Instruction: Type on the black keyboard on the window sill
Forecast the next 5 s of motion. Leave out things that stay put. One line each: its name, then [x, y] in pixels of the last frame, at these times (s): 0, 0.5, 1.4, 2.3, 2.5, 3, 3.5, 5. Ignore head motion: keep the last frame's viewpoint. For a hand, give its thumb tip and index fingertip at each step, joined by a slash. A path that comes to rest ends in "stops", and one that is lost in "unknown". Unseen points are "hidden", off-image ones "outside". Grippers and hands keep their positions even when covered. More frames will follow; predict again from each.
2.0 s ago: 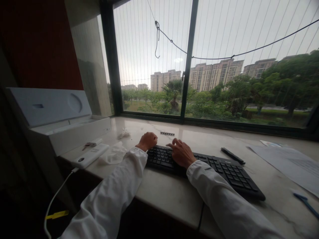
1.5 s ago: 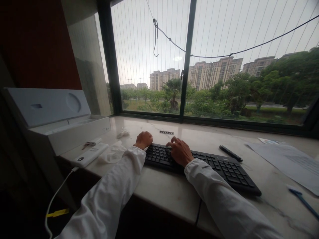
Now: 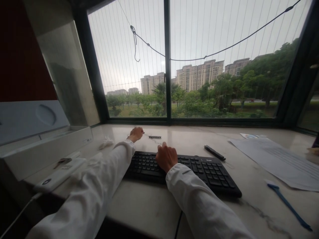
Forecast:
small black keycap: [144, 133] [152, 149] [151, 151] [152, 154] [152, 154] hidden hidden hidden
left hand: [144, 133]/[143, 134] [152, 151]/[154, 148] [151, 154]/[152, 148] [151, 156]/[154, 152] [151, 155]/[154, 152] [153, 155]/[151, 153] unknown
right hand: [160, 151]/[160, 153] [163, 149]/[163, 150] [155, 153]/[155, 148] [156, 155]/[156, 155] [155, 156]/[158, 157] [153, 158]/[158, 159] [146, 157]/[154, 159] [150, 155]/[150, 154]

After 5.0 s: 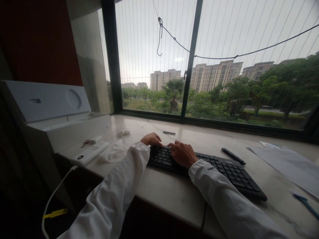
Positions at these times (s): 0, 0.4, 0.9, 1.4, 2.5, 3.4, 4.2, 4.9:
left hand: [165, 148]/[161, 142] [160, 147]/[156, 141] [157, 145]/[153, 141] [163, 147]/[159, 142] [162, 147]/[157, 141] [164, 139]/[157, 138] [155, 135]/[152, 136] [159, 133]/[156, 132]
right hand: [171, 148]/[169, 147] [167, 150]/[166, 147] [168, 148]/[168, 146] [167, 149]/[166, 145] [171, 147]/[168, 144] [175, 147]/[171, 146] [175, 147]/[173, 148] [178, 148]/[176, 149]

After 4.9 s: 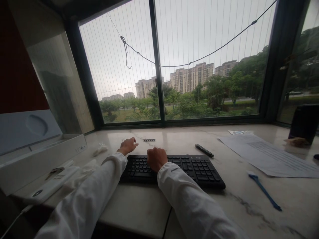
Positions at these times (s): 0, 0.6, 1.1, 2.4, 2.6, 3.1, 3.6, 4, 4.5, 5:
small black keycap: [145, 140] [145, 140] [144, 134] [149, 156] [148, 156] hidden hidden hidden hidden hidden
left hand: [138, 143]/[135, 142] [144, 140]/[144, 139] [146, 135]/[145, 135] [148, 158]/[149, 155] [148, 158]/[149, 155] [148, 157]/[149, 155] [150, 159]/[149, 153] [149, 160]/[149, 154] [141, 148]/[138, 146] [136, 148]/[136, 145]

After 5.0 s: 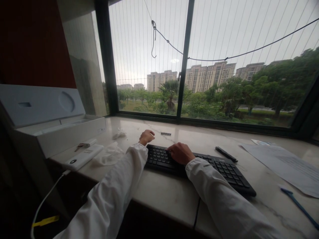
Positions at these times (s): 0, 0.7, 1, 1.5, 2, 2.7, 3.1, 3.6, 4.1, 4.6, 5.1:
small black keycap: [162, 133] [162, 133] [162, 133] [163, 133] [173, 135] [173, 146] [173, 149] stops
left hand: [155, 139]/[154, 136] [151, 138]/[151, 136] [158, 135]/[156, 133] [162, 134]/[161, 132] [173, 137]/[171, 136] [172, 147]/[173, 147] stops
right hand: [173, 149]/[168, 147] [174, 149]/[170, 149] [175, 148]/[172, 148] [176, 147]/[174, 148] [181, 142]/[179, 141] [174, 146]/[175, 145] [174, 149]/[175, 148] stops

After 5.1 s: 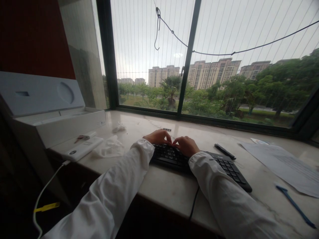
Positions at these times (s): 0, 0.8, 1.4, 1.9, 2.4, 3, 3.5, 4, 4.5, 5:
small black keycap: [164, 129] [164, 129] [164, 129] [164, 129] [164, 129] [164, 129] [164, 129] [165, 129] [171, 127] [178, 145]
left hand: [170, 145]/[172, 144] [170, 148]/[168, 148] [169, 147]/[168, 149] [171, 147]/[166, 148] [166, 139]/[169, 141] [160, 134]/[160, 135] [163, 128]/[163, 127] [165, 129]/[164, 129] [173, 129]/[171, 128] [178, 147]/[178, 144]
right hand: [174, 145]/[174, 144] [176, 149]/[175, 148] [175, 148]/[175, 148] [177, 149]/[175, 149] [178, 145]/[173, 144] [184, 142]/[183, 143] stops

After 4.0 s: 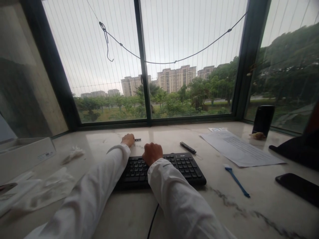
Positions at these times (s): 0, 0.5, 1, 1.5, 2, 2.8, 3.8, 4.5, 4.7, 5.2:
small black keycap: [134, 140] [134, 139] [140, 157] [140, 159] [139, 158] [141, 158] [140, 158] stops
left hand: [134, 141]/[133, 140] [137, 139]/[136, 139] [140, 159]/[142, 155] [140, 159]/[142, 156] [139, 159]/[142, 159] [139, 159]/[141, 156] [140, 160]/[140, 158] stops
right hand: [147, 152]/[147, 151] [149, 151]/[148, 150] [148, 150]/[149, 150] [148, 152]/[149, 151] [149, 151]/[149, 151] [145, 154]/[146, 153] [142, 157]/[144, 156] stops

